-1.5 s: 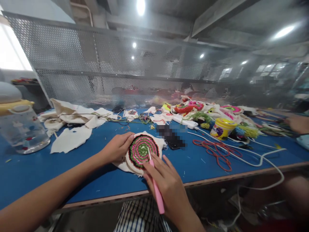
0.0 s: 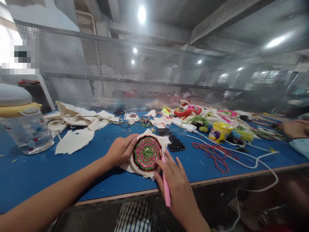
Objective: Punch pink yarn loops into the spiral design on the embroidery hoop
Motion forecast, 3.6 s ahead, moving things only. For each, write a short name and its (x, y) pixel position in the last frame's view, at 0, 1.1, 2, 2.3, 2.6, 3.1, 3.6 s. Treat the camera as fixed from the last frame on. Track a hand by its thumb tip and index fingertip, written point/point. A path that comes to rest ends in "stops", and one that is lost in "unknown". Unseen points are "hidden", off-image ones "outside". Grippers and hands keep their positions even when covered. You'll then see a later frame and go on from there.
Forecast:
pink punch needle: (166, 181) (163, 180) (155, 173) (155, 173) (152, 178) (157, 176) (157, 180)
right hand: (157, 173)/(153, 162) (153, 170)/(151, 160) (147, 168)/(144, 157) (147, 168)/(144, 157) (146, 169)/(144, 159) (148, 168)/(146, 161) (150, 169)/(146, 164)

